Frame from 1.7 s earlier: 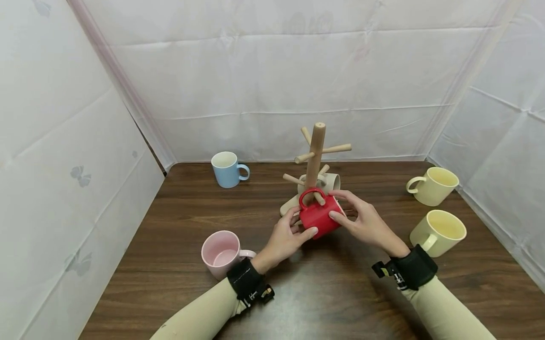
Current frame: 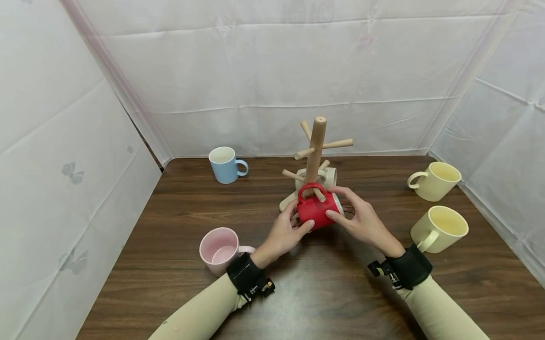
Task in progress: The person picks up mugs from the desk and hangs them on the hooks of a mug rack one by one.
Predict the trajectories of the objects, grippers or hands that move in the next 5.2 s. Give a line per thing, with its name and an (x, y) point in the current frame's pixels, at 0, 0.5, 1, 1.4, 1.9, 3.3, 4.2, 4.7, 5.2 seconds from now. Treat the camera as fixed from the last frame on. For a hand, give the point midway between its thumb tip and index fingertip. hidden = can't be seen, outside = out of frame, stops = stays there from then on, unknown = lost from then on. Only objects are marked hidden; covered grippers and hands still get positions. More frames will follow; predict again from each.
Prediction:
red mug: (318, 211) (318, 210) (317, 210) (313, 211) (315, 210) (313, 210) (322, 203) (323, 196) (323, 186)
beige mug: (325, 178) (325, 178) (325, 178) (325, 178) (325, 178) (330, 177) (294, 176) (287, 177) (283, 184)
left hand: (301, 210) (302, 210) (299, 207) (296, 199) (279, 177) (280, 169) (280, 187) (288, 197) (303, 202)
right hand: (323, 202) (322, 203) (321, 204) (320, 204) (317, 200) (310, 199) (326, 186) (326, 176) (321, 166)

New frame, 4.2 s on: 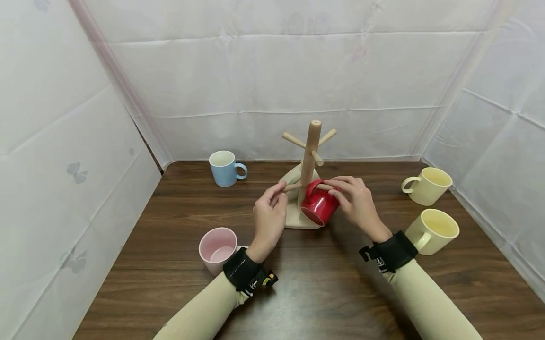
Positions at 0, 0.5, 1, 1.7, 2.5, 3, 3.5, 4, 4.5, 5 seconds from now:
red mug: (319, 205) (320, 197) (320, 188) stops
beige mug: (292, 178) (286, 178) (282, 185) stops
left hand: (279, 188) (287, 198) (301, 202) (304, 203) (302, 210) (294, 222) (271, 229) (250, 236) (240, 243) (232, 248)
right hand: (323, 188) (323, 179) (318, 169) (317, 168) (321, 167) (325, 169) (325, 171) (325, 176) (323, 184) (323, 189)

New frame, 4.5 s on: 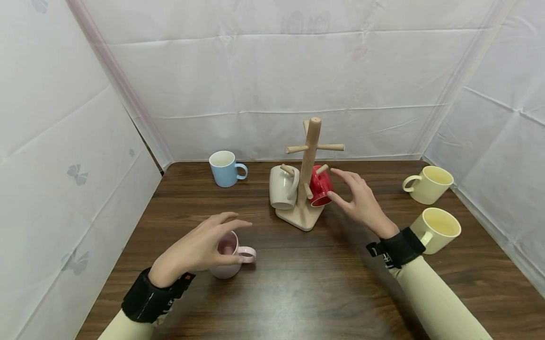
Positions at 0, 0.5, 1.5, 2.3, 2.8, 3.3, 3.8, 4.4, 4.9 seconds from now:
pink mug: (227, 256) (227, 256) (227, 254) (234, 253) (253, 251) (272, 242) (291, 235) (300, 233) (303, 233)
left hand: (241, 244) (233, 249) (229, 251) (233, 248) (247, 244) (260, 233) (273, 226) (280, 225) (282, 225)
right hand: (324, 183) (323, 189) (325, 194) (328, 201) (322, 208) (311, 224) (304, 233) stops

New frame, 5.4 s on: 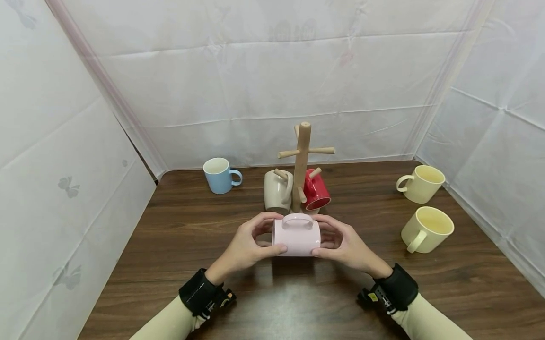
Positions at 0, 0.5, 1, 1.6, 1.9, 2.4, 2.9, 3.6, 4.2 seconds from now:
pink mug: (296, 236) (298, 233) (299, 227) (300, 222) (299, 219) (299, 216) stops
left hand: (277, 234) (278, 231) (279, 220) (280, 213) (280, 209) stops
right hand: (306, 236) (308, 232) (309, 225) (309, 221) (308, 217) (308, 213) stops

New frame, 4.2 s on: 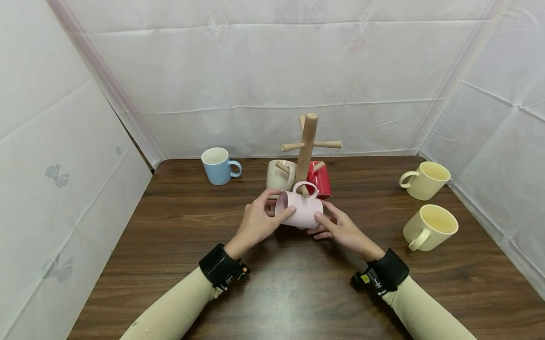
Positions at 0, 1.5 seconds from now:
right hand: (308, 209) (321, 188)

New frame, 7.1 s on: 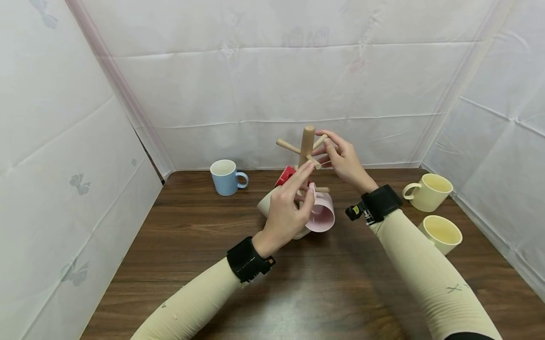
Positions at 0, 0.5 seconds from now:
right hand: (313, 136) (323, 153)

